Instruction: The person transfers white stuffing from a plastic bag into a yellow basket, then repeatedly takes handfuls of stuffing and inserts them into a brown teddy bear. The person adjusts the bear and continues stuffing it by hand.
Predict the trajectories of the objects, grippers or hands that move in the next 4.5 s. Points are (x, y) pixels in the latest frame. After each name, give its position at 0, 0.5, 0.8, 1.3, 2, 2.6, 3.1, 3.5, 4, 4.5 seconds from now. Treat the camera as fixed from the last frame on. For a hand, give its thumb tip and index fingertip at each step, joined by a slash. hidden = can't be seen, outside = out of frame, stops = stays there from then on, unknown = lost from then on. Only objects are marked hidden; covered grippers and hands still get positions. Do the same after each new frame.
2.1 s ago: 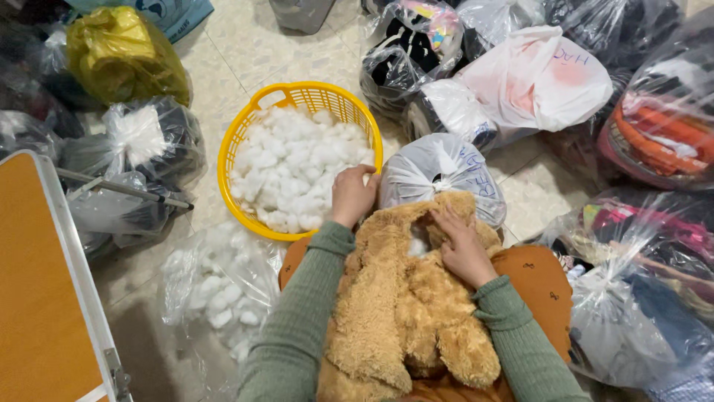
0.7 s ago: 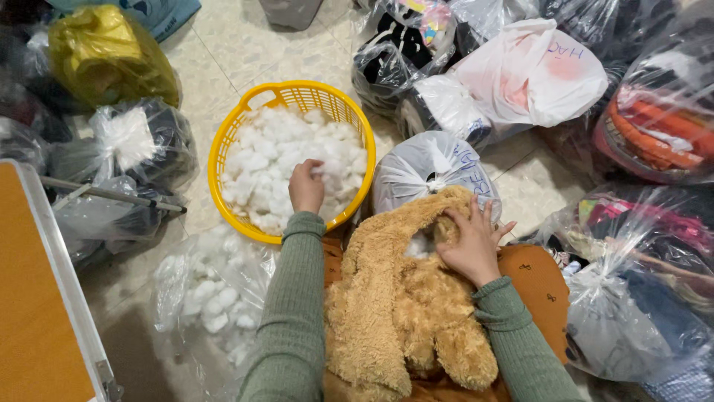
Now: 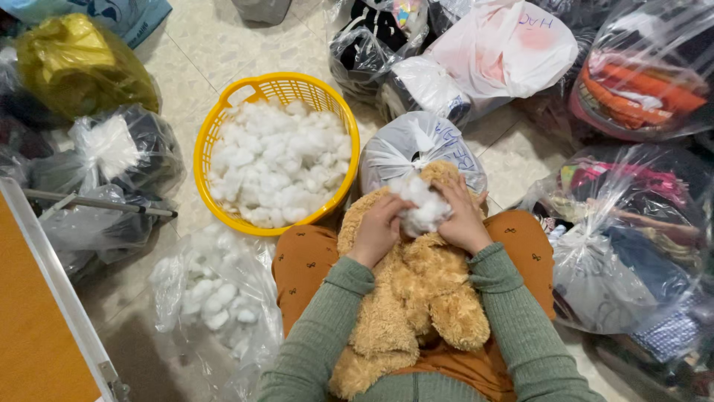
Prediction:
handful of white stuffing: (422, 207) (420, 210) (420, 218) (412, 221) (418, 217) (420, 223) (423, 221) hidden hidden hidden
left hand: (400, 218)/(412, 208) (414, 239)/(418, 233) (413, 216)/(383, 185) (379, 220)/(358, 183) (394, 230)/(393, 239) (421, 234)/(416, 223) (419, 228)/(415, 219) (374, 186)/(361, 163) (316, 192)/(302, 176) (326, 214)/(325, 212)
right hand: (433, 222)/(434, 182) (433, 225)/(426, 187) (429, 227)/(429, 187) (437, 227)/(416, 194) (438, 218)/(430, 194) (440, 221)/(436, 187) (440, 221)/(428, 189) (434, 223)/(424, 190) (434, 218)/(421, 181) (432, 213)/(420, 173)

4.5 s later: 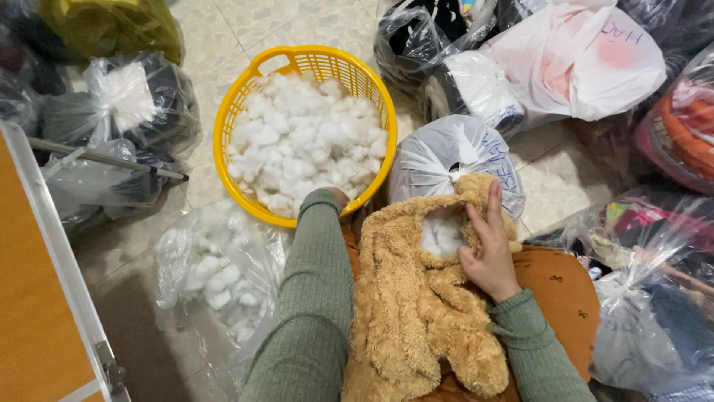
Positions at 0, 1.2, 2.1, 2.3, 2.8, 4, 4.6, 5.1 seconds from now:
brown teddy bear: (424, 296) (432, 307) (430, 308) (433, 306) (433, 308) (430, 302) stops
handful of white stuffing: (335, 188) (459, 225) (454, 238) (454, 232) (452, 231) (442, 235) hidden hidden
left hand: (343, 205)/(342, 202) (452, 258)/(466, 236) (452, 237)/(441, 226) (444, 222)/(435, 207) (448, 227)/(432, 206) (435, 228)/(431, 189) (431, 229)/(420, 199) (418, 224)/(411, 194)
right hand: (468, 245)/(466, 199) (472, 248)/(475, 210) (471, 244)/(477, 208) (477, 247)/(478, 207) (470, 247)/(471, 206) (461, 256)/(459, 210) stops

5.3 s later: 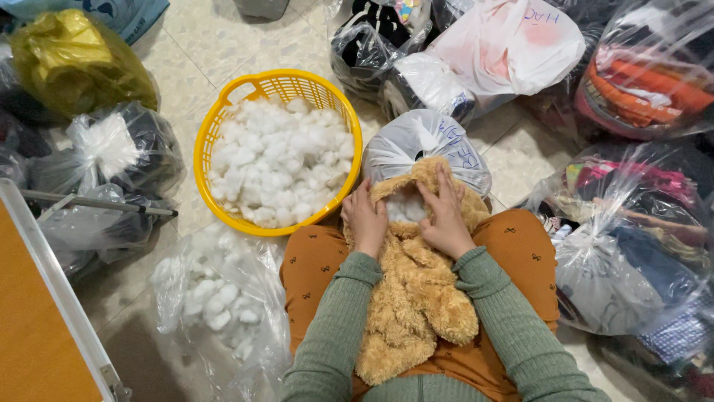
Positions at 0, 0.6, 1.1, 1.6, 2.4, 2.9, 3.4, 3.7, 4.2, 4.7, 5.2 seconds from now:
brown teddy bear: (413, 270) (400, 271) (399, 258) (399, 250) (402, 273) (418, 271) (416, 273) (417, 267) (431, 280) (432, 288) (436, 240)
handful of white stuffing: hidden hidden (302, 152) (305, 150) (353, 176) (422, 200) (420, 201) (418, 203) (433, 226) (449, 221) hidden
left hand: (382, 203)/(371, 179) (352, 166)/(332, 148) (315, 162)/(290, 139) (304, 165)/(303, 155) (344, 192)/(340, 168) (418, 206)/(423, 194) (408, 202)/(414, 191) (369, 164)/(364, 162) (430, 225)/(422, 216) (450, 241)/(442, 243) (470, 240)/(464, 254)
right hand: (427, 220)/(416, 181) (422, 220)/(416, 180) (425, 212)/(417, 172) (421, 209)/(416, 167) (426, 213)/(428, 168) (426, 221)/(428, 176) (425, 220)/(437, 180) (427, 224)/(441, 184) (432, 228)/(447, 197) (449, 224)/(447, 194) (444, 201)/(470, 177)

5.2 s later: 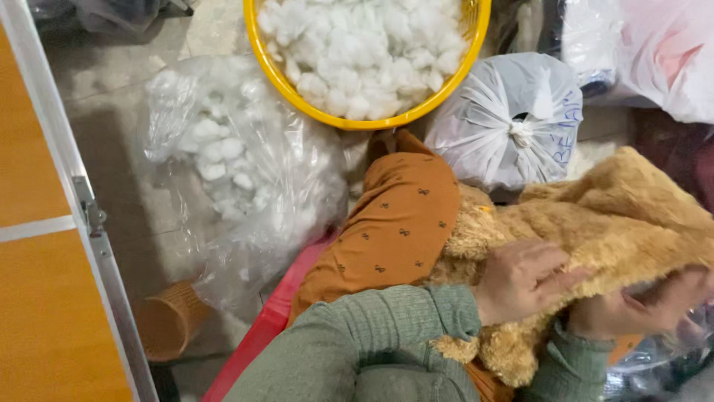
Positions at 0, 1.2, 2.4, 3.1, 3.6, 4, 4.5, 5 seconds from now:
brown teddy bear: (547, 257) (522, 196) (494, 239) (534, 214) (526, 230) (502, 278) (498, 313) (521, 337)
left hand: (586, 279)/(555, 282) (371, 148)/(368, 144) (382, 132)/(394, 125) (407, 118)/(403, 111) (439, 145)/(439, 143) (546, 246)/(576, 226) (489, 285)/(492, 272) (520, 314)/(486, 287)
right hand: (607, 231)/(672, 227) (575, 158)/(594, 136) (569, 178)/(600, 158) (559, 193)/(594, 173) (580, 191)/(602, 167) (580, 228)/(596, 194) (573, 293)/(603, 261) (565, 328)/(592, 304)

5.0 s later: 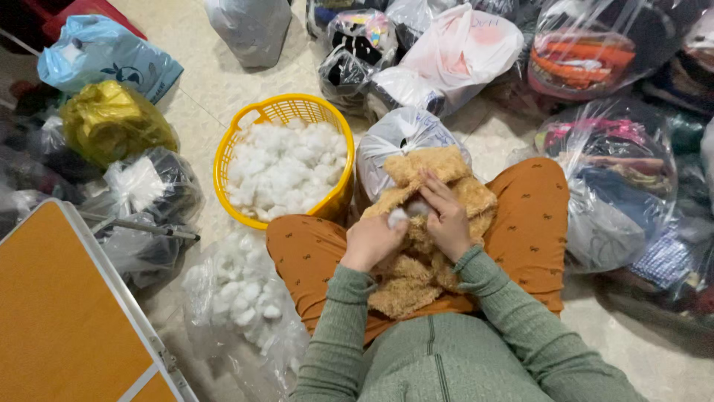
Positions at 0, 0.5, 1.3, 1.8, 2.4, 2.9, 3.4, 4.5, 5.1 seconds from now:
brown teddy bear: (422, 234) (425, 232) (416, 236) (409, 237) (398, 233) (391, 229) (386, 227) (388, 203) (389, 208)
left hand: (404, 221)/(390, 228) (411, 234)/(398, 226) (401, 227)/(400, 226) (383, 211)/(377, 191) (375, 192)/(371, 181) (387, 185)/(384, 171) (363, 170)/(364, 169) (320, 167)/(322, 147) (313, 165)/(311, 163)
right hand: (432, 209)/(420, 184) (423, 214)/(418, 186) (420, 210)/(422, 193) (421, 215)/(416, 178) (405, 191)/(397, 161) (399, 186)/(393, 168) stops

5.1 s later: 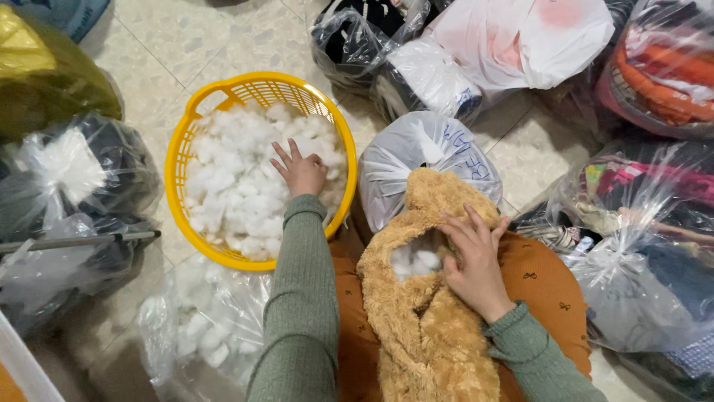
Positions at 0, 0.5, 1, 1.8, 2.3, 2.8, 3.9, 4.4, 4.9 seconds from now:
brown teddy bear: (431, 290) (434, 306) (431, 307) (431, 303) (432, 291) (432, 289) (439, 319) stops
handful of white stuffing: (321, 154) (305, 149) (264, 148) (299, 174) (324, 160) (315, 140) (452, 235) (443, 251) (449, 254)
left hand: (323, 168)/(321, 164) (304, 166)/(298, 165) (275, 166)/(269, 169) (303, 192)/(295, 190) (347, 176)/(305, 140) (312, 161)/(301, 149) (442, 267)/(445, 245) (430, 261)/(434, 241) (437, 251)/(443, 236)
right hand: (450, 257)/(439, 230) (446, 253)/(441, 227) (455, 257)/(442, 224) (450, 253)/(445, 223) (450, 250)/(444, 218) (454, 251)/(443, 216) (447, 251)/(457, 213) stops

